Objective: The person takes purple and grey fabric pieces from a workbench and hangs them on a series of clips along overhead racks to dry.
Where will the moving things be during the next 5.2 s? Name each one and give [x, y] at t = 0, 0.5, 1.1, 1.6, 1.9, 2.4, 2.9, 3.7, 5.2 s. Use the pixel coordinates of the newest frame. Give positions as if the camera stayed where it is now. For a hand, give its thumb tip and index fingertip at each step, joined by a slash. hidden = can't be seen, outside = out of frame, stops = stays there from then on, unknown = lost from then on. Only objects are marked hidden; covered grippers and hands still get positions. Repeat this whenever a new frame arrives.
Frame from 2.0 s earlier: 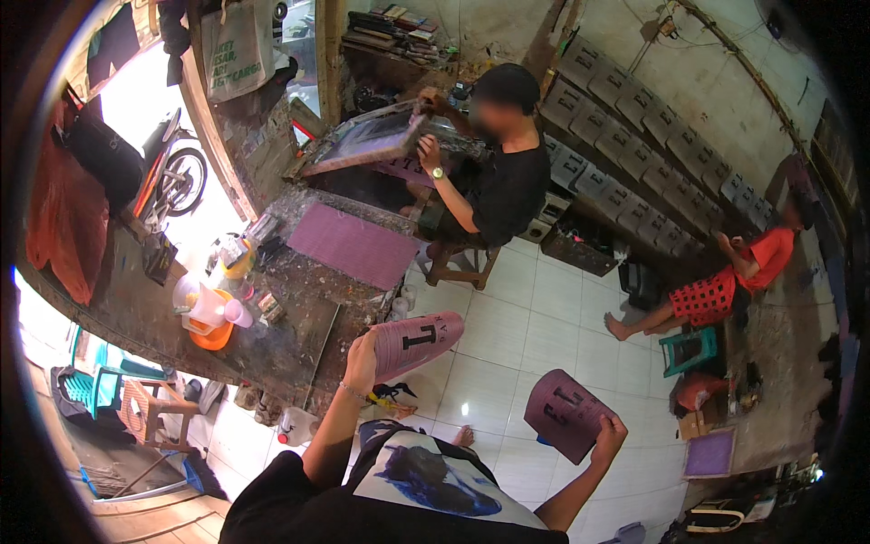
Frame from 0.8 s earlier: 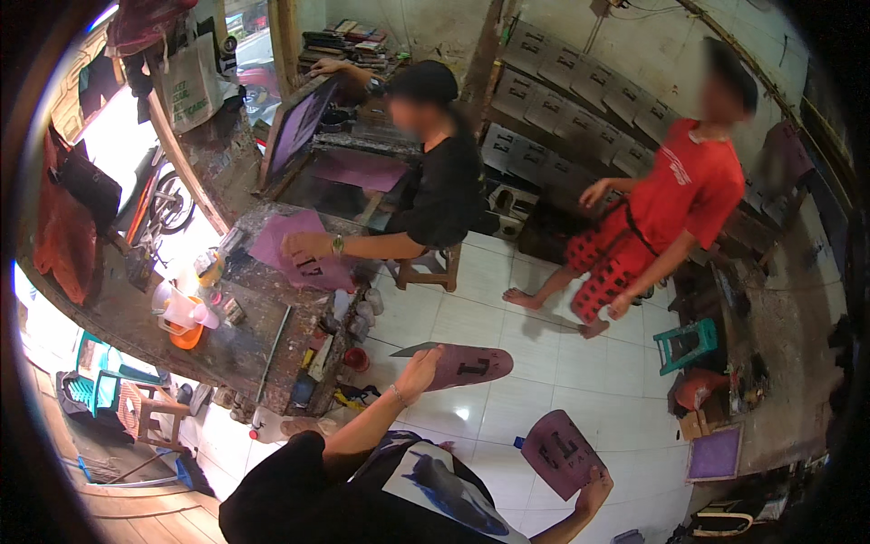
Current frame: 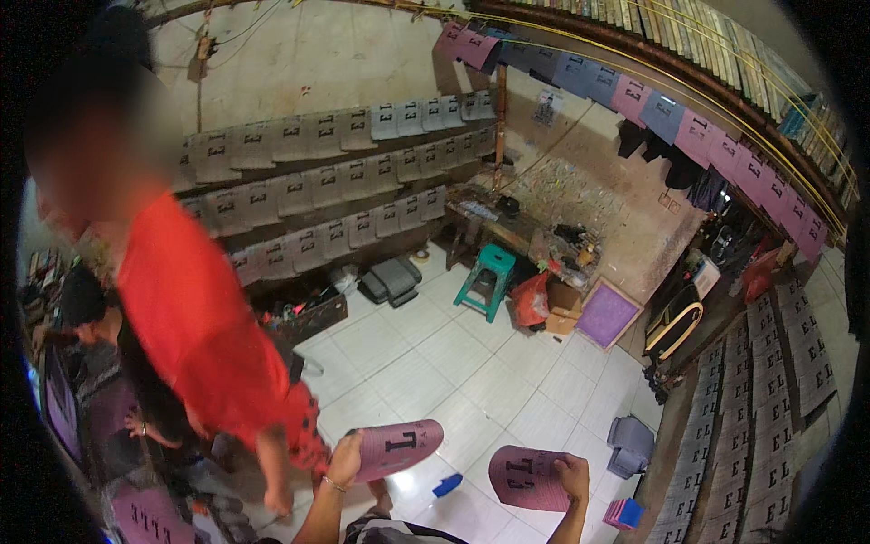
purple fabric piece printed ELLE: [530, 477] [499, 324] [503, 195] [489, 97] [509, 48] [507, 61] [513, 61] [508, 61] [493, 63]
purple fabric piece printed ELLE: [397, 447] [363, 328] [409, 220] [417, 196] [414, 193] [426, 182] [427, 186] [431, 186] [545, 65]
left hand: [358, 432]/[367, 443] [331, 324]/[339, 332] [385, 214]/[393, 218] [398, 191]/[401, 196] [396, 191]/[396, 197] [410, 180]/[413, 186] [408, 184]/[413, 191] [414, 183]/[419, 189] [427, 177]/[435, 184]
right hand: [558, 462]/[556, 464] [527, 318]/[525, 319] [517, 183]/[515, 185] [507, 74]/[508, 76] [531, 36]/[530, 33] [532, 49]/[531, 47] [536, 48]/[537, 49] [529, 61]/[531, 62] [559, 50]/[558, 48]

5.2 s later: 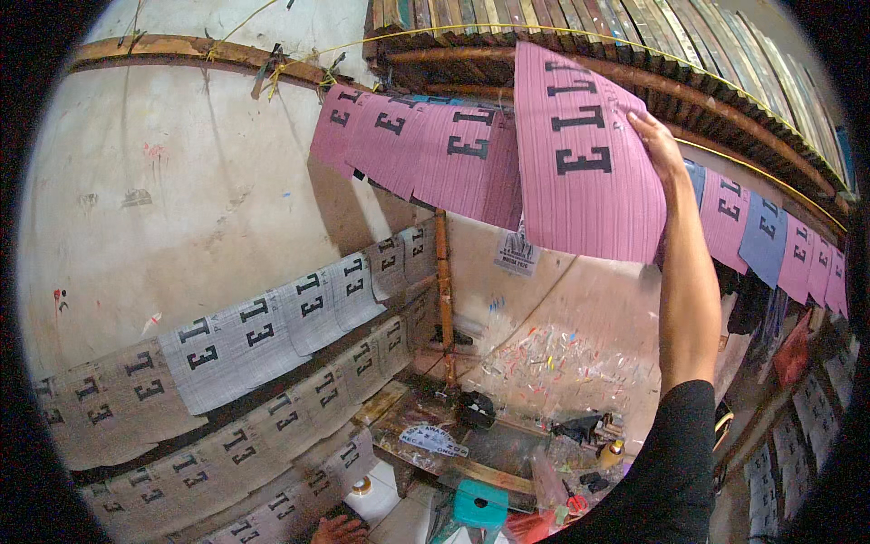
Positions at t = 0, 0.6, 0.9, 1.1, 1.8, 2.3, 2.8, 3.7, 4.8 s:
purple fabric piece printed ELLE: [587, 160] [536, 178] hidden hidden hidden hidden hidden hidden hidden
left hand: [323, 528]/[347, 517] [361, 543]/[380, 539] outside outside unknown
right hand: [631, 115]/[621, 108] [602, 136]/[596, 134] [529, 344]/[520, 322] outside unknown

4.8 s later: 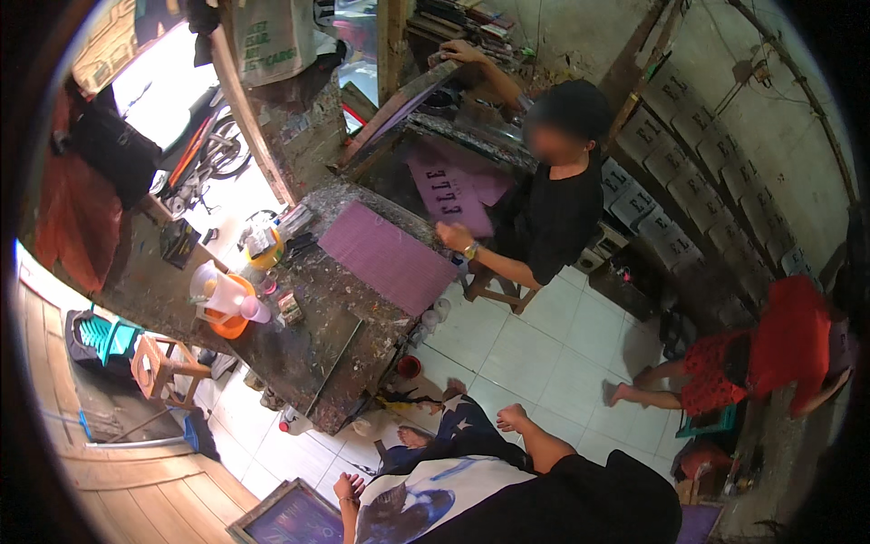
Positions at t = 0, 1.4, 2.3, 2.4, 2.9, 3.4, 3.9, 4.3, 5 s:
purple fabric piece printed ELLE: [447, 194] [372, 268] [300, 283] [291, 291] [279, 309] [291, 296] [292, 303] [299, 309] [280, 360]
purple fabric piece printed ELLE: hidden [464, 161] [464, 161] [464, 161] [464, 161] [464, 161] [464, 161] [464, 161] [399, 280]
left hand: [342, 470]/[349, 473] [366, 316]/[378, 317] [250, 287]/[266, 273] [238, 304]/[253, 289] [218, 340]/[229, 324] [231, 327]/[247, 310] [232, 339]/[250, 315] [225, 384]/[250, 364] [226, 471]/[239, 450]
right hand: [498, 412]/[497, 414] [378, 253]/[374, 256] [429, 276]/[426, 271] [445, 295]/[445, 295] [494, 331]/[494, 335] [490, 317]/[488, 320] [486, 333]/[485, 336] [467, 327]/[471, 328] [429, 289]/[435, 291]

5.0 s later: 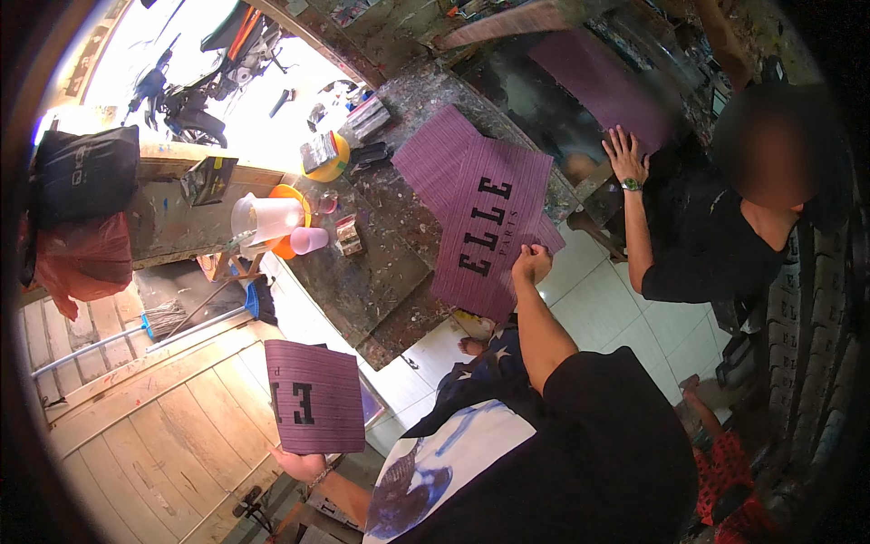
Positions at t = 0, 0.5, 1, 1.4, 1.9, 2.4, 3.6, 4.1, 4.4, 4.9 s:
purple fabric piece printed ELLE: [314, 397] [301, 371] [298, 357] [322, 339] [315, 341] [386, 369] [625, 517] [698, 490] [715, 495] [728, 494]
purple fabric piece printed ELLE: [491, 227] [478, 243] [546, 296] [574, 385] [571, 419] [582, 447] outside outside outside outside
left hand: [269, 444]/[282, 419] [257, 405]/[275, 381] [254, 370]/[276, 351] [267, 342]/[289, 329] [275, 348]/[290, 336] [340, 363]/[347, 369] [643, 504]/[638, 505] [713, 477]/[707, 478] [735, 482]/[730, 483] [742, 486]/[738, 484]
right hand: [524, 246]/[532, 249] [506, 246]/[508, 251] [585, 356]/[585, 344] [596, 424]/[598, 416] [597, 451]/[600, 444] [587, 478]/[594, 471] [557, 543]/[558, 543] outside outside outside

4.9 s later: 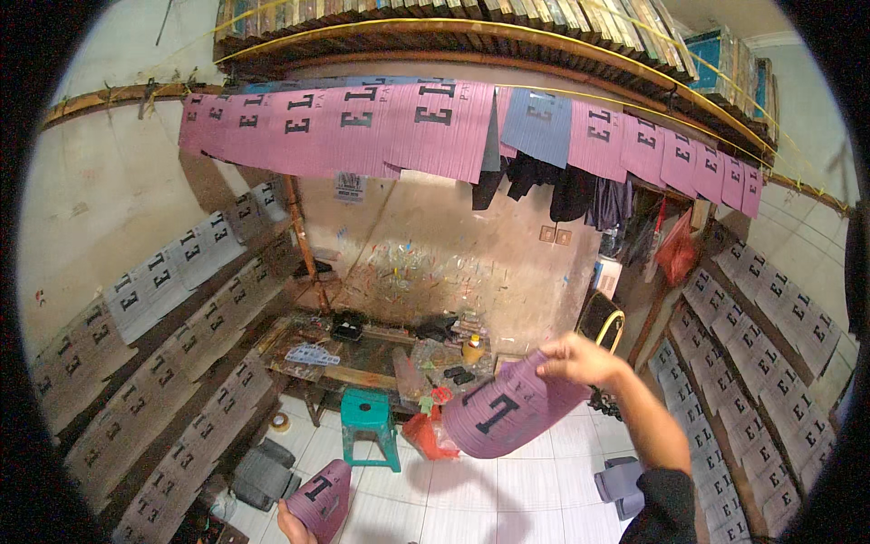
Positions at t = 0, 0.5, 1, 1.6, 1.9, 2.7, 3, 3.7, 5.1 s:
purple fabric piece printed ELLE: [319, 499] [337, 426] [360, 419] [368, 419] [370, 420] [424, 402] [444, 390] [617, 136] hidden
purple fabric piece printed ELLE: [511, 405] [534, 112] [541, 136] [530, 138] [525, 135] [531, 139] [531, 139] [531, 139] hidden
left hand: [279, 501]/[294, 494] [305, 435]/[317, 431] [327, 433]/[338, 428] [340, 430]/[351, 427] [341, 429]/[353, 425] [369, 407]/[383, 407] [389, 403]/[407, 405] unknown
right hand: [545, 372]/[538, 371] [590, 79]/[580, 70] [583, 101]/[577, 94] [574, 106]/[568, 104] [573, 114]/[568, 115] [457, 378]/[451, 388] [471, 365]/[464, 366] [650, 100]/[643, 91] [444, 470]/[444, 470]

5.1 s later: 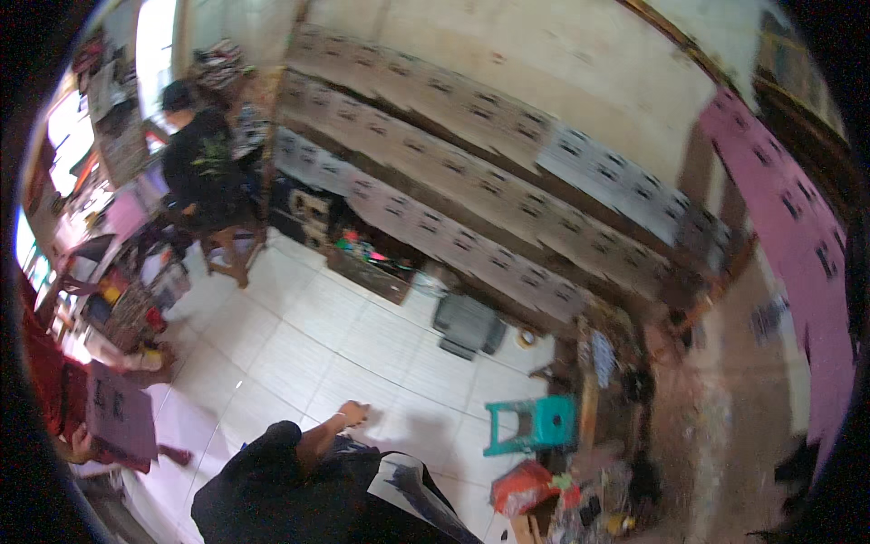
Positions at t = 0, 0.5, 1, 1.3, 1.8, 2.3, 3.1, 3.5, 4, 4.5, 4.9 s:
purple fabric piece printed ELLE: hidden hidden hidden [177, 151] [177, 151] [177, 151] [108, 206] [98, 228] [83, 221] [93, 234] [99, 232]
left hand: [366, 407]/[363, 414] [249, 431]/[255, 439] [214, 328]/[221, 335] [207, 384]/[212, 390] [130, 345]/[138, 350] [135, 363]/[134, 370] [93, 234]/[98, 239] [83, 204]/[90, 208] [60, 201]/[69, 199] [69, 217]/[72, 211] [66, 208]/[71, 208]
right hand: [486, 488]/[485, 488] [431, 366]/[428, 369] [368, 340]/[373, 340] [298, 242]/[300, 246] [207, 279]/[209, 281] [154, 263]/[156, 265] [94, 192]/[93, 195] [88, 223]/[91, 227] [86, 207]/[91, 204] [91, 216]/[94, 214] [92, 192]/[93, 196]

